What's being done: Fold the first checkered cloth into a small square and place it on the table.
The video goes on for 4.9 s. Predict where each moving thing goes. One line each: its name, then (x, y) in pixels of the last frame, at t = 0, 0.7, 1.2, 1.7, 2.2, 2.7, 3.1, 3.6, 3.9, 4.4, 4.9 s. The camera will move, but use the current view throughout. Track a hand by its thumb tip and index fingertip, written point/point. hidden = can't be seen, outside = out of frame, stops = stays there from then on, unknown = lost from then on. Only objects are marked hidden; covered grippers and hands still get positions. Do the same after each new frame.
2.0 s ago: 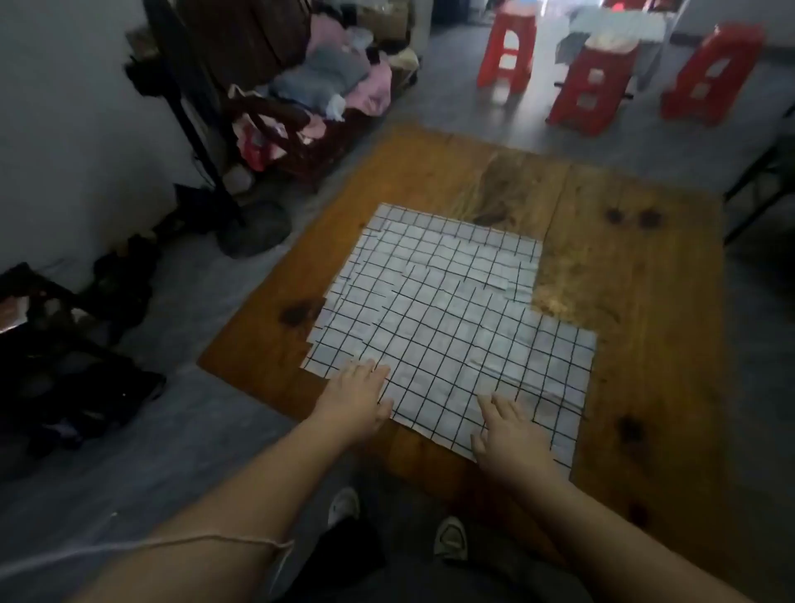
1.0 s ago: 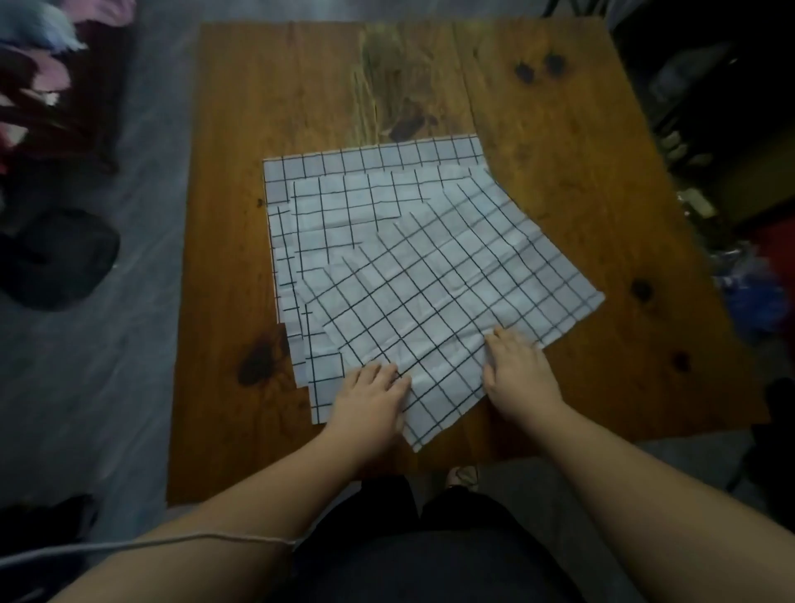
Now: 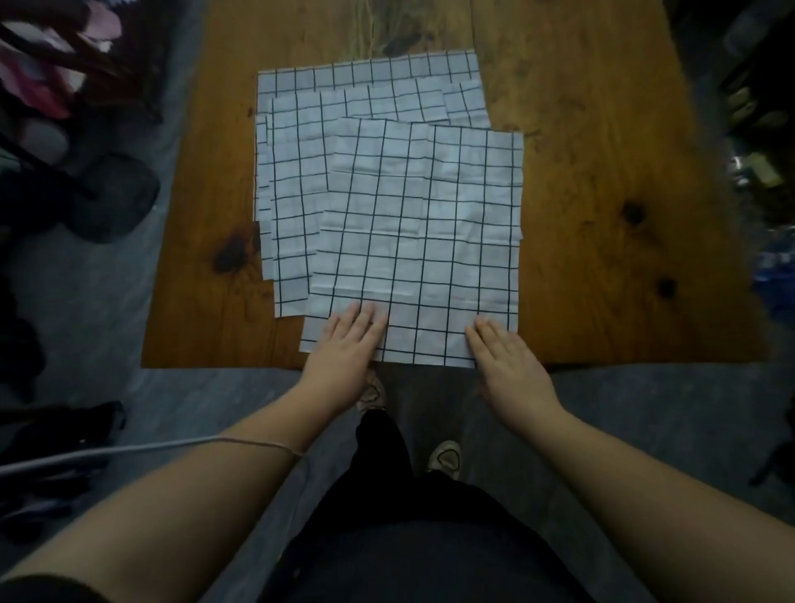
white checkered cloth: (420, 239) (414, 223) (411, 179) (418, 195) (416, 186) stops
left hand: (377, 362)/(383, 305) (342, 311)/(356, 298) (342, 135)/(353, 131) (362, 152)/(369, 136) (380, 220)/(388, 189) (404, 257)/(413, 223) (403, 259)/(412, 224) (385, 267)/(392, 236) (348, 273)/(352, 238) (393, 274)/(397, 239) (347, 264)/(356, 235)
right hand: (476, 373)/(473, 320) (521, 313)/(509, 292) (505, 131)/(498, 147) (486, 148)/(488, 151) (511, 216)/(523, 204) (504, 244)/(516, 229) (524, 233)/(535, 215) (396, 277)/(406, 244) (462, 278)/(481, 248) (394, 267)/(405, 240) (471, 278)/(487, 249)

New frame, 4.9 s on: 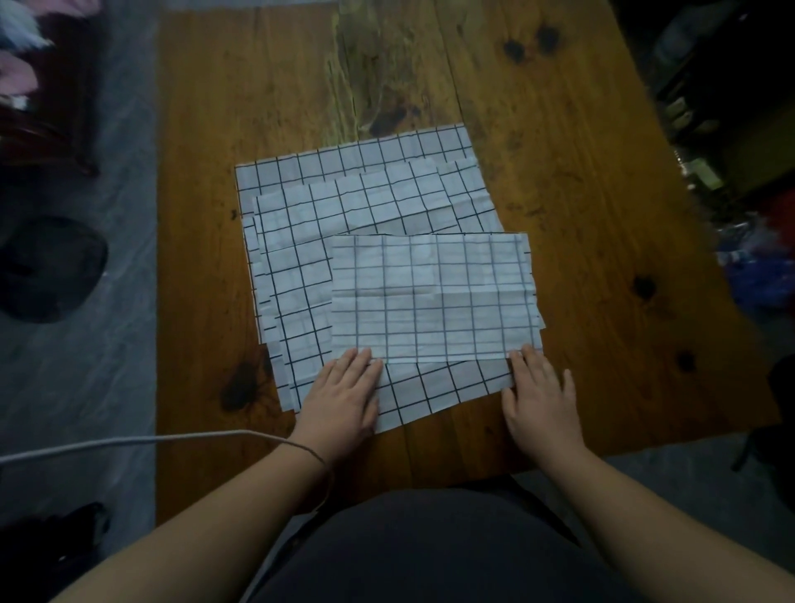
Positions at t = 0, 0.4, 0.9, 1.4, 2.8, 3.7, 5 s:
white checkered cloth: (434, 296) (434, 295) (429, 299) (379, 345) (401, 381) (404, 379) (405, 386)
left hand: (379, 391)/(380, 351) (418, 361)/(422, 348) (412, 359)/(412, 341) (353, 328)/(356, 320) (355, 348)/(343, 314) (389, 379)/(372, 324) (377, 349)/(384, 324)
right hand: (506, 384)/(515, 347) (448, 355)/(450, 345) (439, 352)/(438, 352) (389, 323)/(373, 286) (436, 343)/(433, 310) (424, 361)/(428, 309) (427, 337)/(427, 327)

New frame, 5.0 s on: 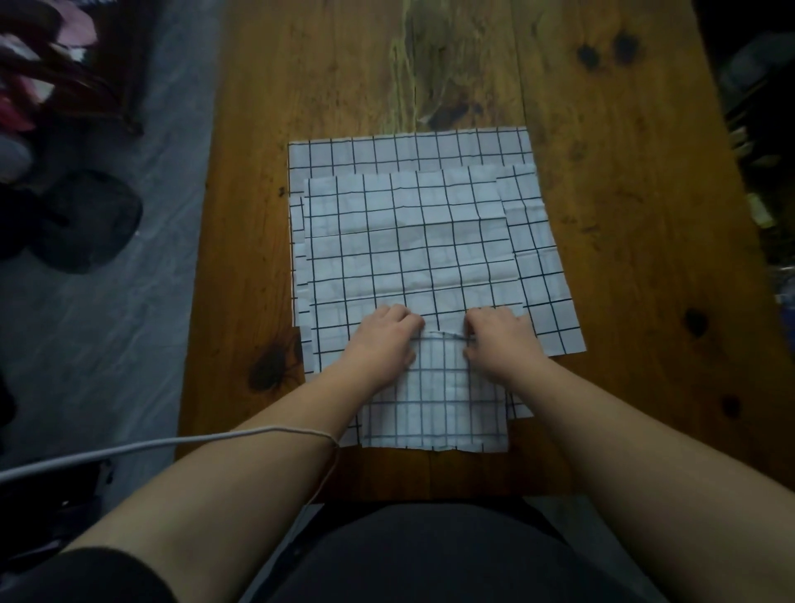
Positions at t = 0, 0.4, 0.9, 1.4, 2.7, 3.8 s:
white checkered cloth: (435, 390) (444, 393) (410, 371) (404, 401) stops
left hand: (410, 349)/(420, 324) (429, 343)/(429, 336) (408, 355)/(416, 358) (393, 374)/(401, 376) (388, 429)/(393, 362) (373, 432)/(371, 366)
right hand: (464, 344)/(464, 333) (468, 338)/(468, 339) (426, 374)/(423, 357) (431, 387)/(426, 382) (421, 424)/(423, 358) (439, 426)/(444, 357)

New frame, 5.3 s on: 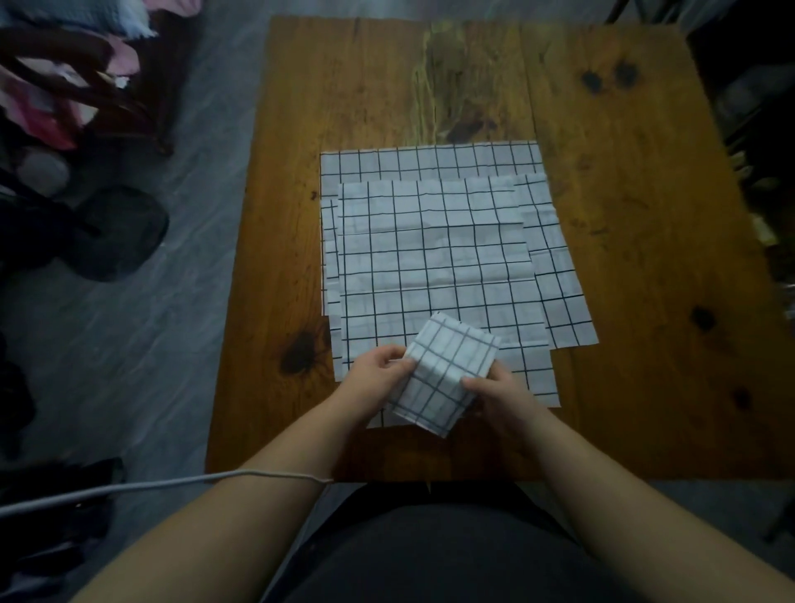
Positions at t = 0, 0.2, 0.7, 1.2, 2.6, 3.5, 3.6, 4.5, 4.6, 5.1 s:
white checkered cloth: (443, 373) (443, 371) (442, 383) (437, 374) (431, 378) (434, 377) (435, 376) (442, 382) (458, 383) (703, 410)
left hand: (415, 356)/(420, 358) (418, 355)/(415, 333) (415, 370)/(418, 368) (408, 355)/(409, 355) (414, 388)/(430, 348) (434, 393)/(424, 348) (425, 393)/(412, 348) (400, 369)/(399, 345) (420, 352)/(423, 349) (684, 389)/(681, 374)
right hand: (453, 379)/(452, 356) (460, 378)/(474, 344) (468, 371)/(463, 361) (467, 364)/(469, 347) (450, 389)/(436, 344) (441, 397)/(443, 349) (451, 394)/(456, 343) (448, 378)/(451, 373) (460, 372)/(464, 365) (749, 407)/(727, 391)

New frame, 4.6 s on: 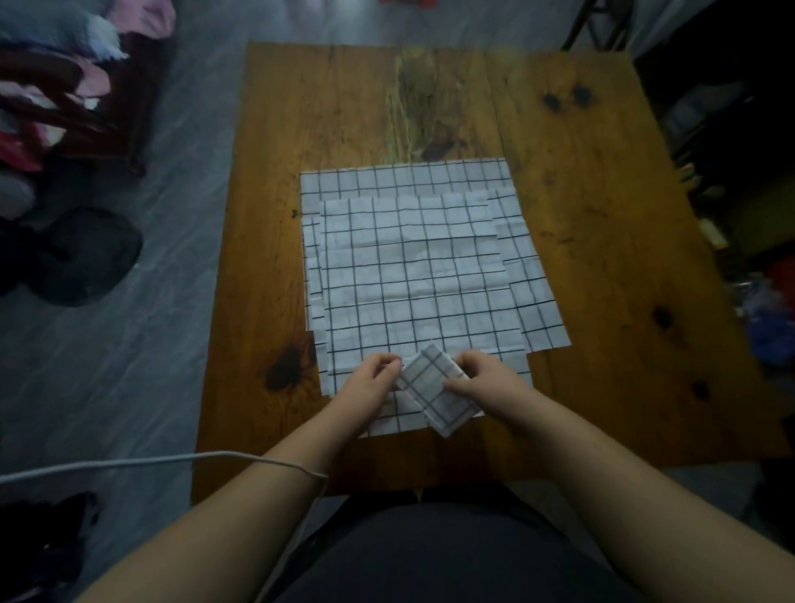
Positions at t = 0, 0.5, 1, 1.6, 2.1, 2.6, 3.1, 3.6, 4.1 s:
white checkered cloth: (440, 389) (657, 399) outside outside outside outside outside outside outside
left hand: (402, 362)/(404, 359) (640, 381)/(637, 368) outside outside outside outside outside outside outside
right hand: (441, 379)/(445, 372) (695, 393)/(676, 380) outside outside outside outside outside outside outside

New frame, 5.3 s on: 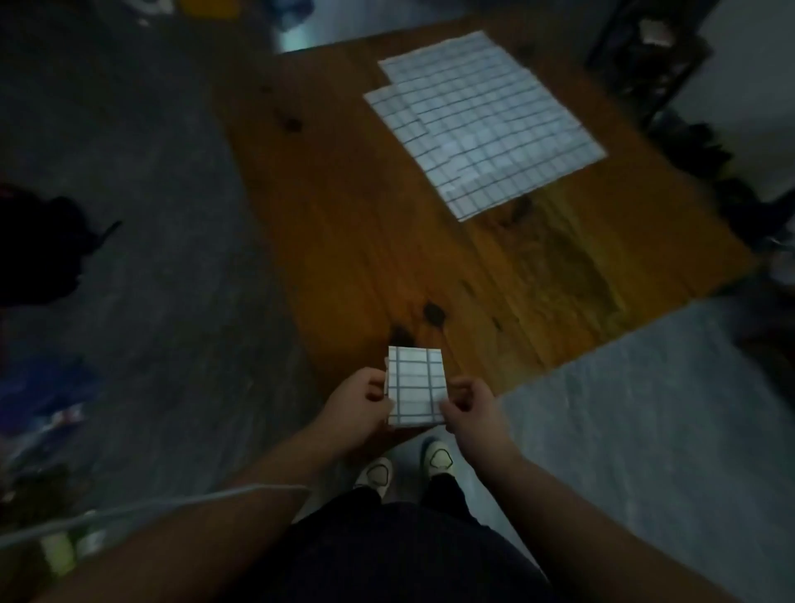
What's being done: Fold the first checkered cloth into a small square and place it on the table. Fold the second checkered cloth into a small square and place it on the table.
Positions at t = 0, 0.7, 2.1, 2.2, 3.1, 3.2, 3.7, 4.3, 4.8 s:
white checkered cloth: (416, 385) (398, 372) hidden hidden hidden hidden hidden hidden hidden
left hand: (391, 400)/(393, 380) (385, 395)/(383, 387) outside outside outside outside outside outside outside
right hand: (441, 397)/(446, 383) (422, 373)/(416, 366) outside outside outside outside outside outside outside

